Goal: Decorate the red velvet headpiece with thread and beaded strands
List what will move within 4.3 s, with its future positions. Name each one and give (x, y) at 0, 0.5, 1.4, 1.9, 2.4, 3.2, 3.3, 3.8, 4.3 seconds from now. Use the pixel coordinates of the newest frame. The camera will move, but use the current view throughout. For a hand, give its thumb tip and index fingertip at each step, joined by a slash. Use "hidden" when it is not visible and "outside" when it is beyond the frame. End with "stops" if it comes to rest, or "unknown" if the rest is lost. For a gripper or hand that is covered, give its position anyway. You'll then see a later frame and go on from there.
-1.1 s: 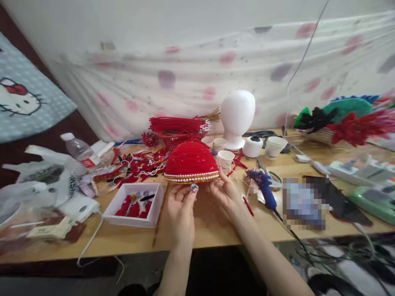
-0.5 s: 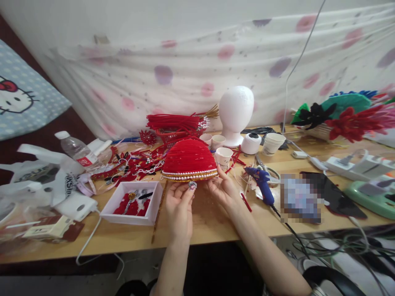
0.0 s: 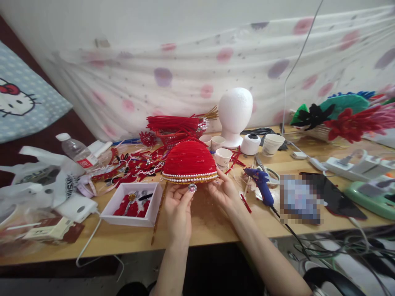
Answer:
red velvet headpiece with beaded trim: (189, 162) (189, 162) (189, 162) (189, 163) (189, 164) (189, 164) (189, 164) (190, 162) (189, 174)
left hand: (194, 187)/(182, 184) (193, 187)/(180, 184) (192, 186)/(179, 183) (191, 187)/(179, 186) (188, 191)/(188, 189) (205, 188)/(199, 189) (203, 184)/(202, 189) (168, 197)/(169, 212) (171, 185)/(167, 196)
right hand: (215, 163)/(211, 164) (215, 164)/(211, 165) (215, 164)/(210, 165) (213, 166)/(210, 167) (213, 165)/(210, 167) (213, 165)/(210, 167) (213, 165)/(210, 166) (215, 164)/(210, 165) (236, 236)/(230, 228)

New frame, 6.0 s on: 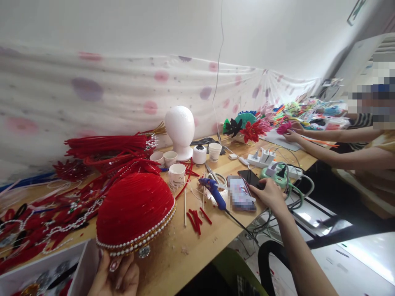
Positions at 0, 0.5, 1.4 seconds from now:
right hand: (251, 183)/(259, 183) (257, 177)/(259, 177) (260, 202)/(272, 201)

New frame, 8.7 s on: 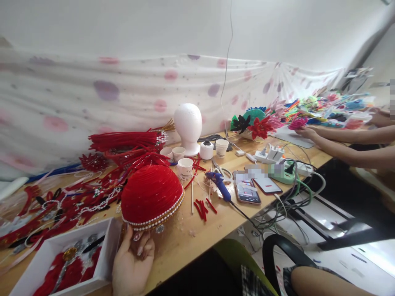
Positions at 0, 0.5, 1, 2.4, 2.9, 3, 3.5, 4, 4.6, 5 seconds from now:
red velvet headpiece with beaded trim: (152, 197) (152, 196) (153, 196) (157, 190) stops
left hand: (134, 227)/(131, 234) (133, 228)/(131, 233) (134, 228)/(131, 234) (157, 229)/(167, 229) (159, 228)/(168, 226) (159, 227)/(168, 227) (160, 227)/(168, 228) (161, 225)/(169, 227) stops

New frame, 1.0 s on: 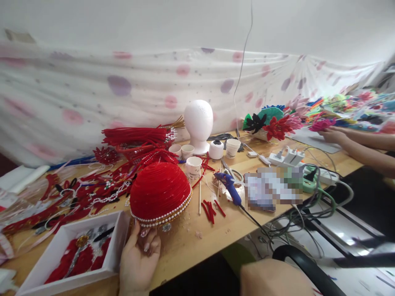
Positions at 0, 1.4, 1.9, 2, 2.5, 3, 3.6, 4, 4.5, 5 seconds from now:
red velvet headpiece with beaded trim: (160, 193) (165, 188) stops
left hand: (141, 223)/(139, 229) (164, 228)/(174, 228) (166, 226)/(175, 225) (166, 226)/(174, 227) (167, 226)/(175, 227) (168, 225)/(176, 226) (170, 224)/(172, 226) stops
right hand: (218, 264)/(213, 267) (191, 206)/(191, 215) (191, 206)/(191, 215) (190, 206)/(190, 216) (190, 206)/(195, 220) (191, 206)/(194, 221) (192, 207)/(191, 213) stops

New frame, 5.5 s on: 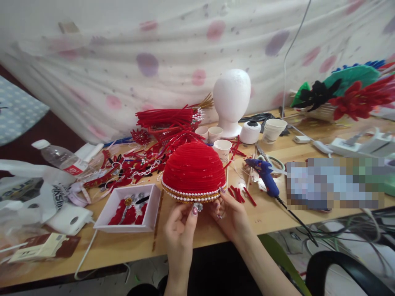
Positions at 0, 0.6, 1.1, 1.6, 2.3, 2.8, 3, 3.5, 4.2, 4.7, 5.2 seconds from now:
red velvet headpiece with beaded trim: (194, 172) (194, 172) (194, 172) (194, 173) (183, 183) (183, 183) (183, 183) (182, 184) (188, 180) stops
left hand: (195, 206)/(193, 206) (198, 206)/(198, 208) (198, 207)/(198, 210) (183, 207)/(184, 206) (160, 202)/(164, 203) (162, 207)/(164, 202) (162, 206)/(165, 203) (161, 202)/(165, 204) (167, 198)/(168, 204) (171, 197)/(169, 204) (173, 199)/(172, 204)
right hand: (219, 192)/(218, 198) (220, 192)/(219, 197) (220, 192)/(219, 196) (222, 191)/(220, 198) (340, 224)/(319, 212) (377, 225)/(355, 218) (357, 219)/(336, 215) outside/(375, 238) (320, 240)/(325, 221) (209, 221)/(204, 219) (192, 219)/(195, 217)

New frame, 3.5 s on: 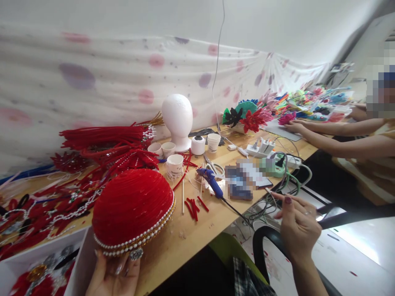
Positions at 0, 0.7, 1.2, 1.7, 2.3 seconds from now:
red velvet headpiece with beaded trim: (134, 211) (140, 205) stops
left hand: (102, 247)/(108, 247) (111, 238)/(112, 246) (114, 235)/(113, 245) (118, 236)/(118, 243) (122, 234)/(120, 239)
right hand: (280, 198)/(271, 208) (246, 223)/(245, 207) (162, 247)/(159, 246) (140, 254)/(147, 248) (139, 250)/(149, 246)

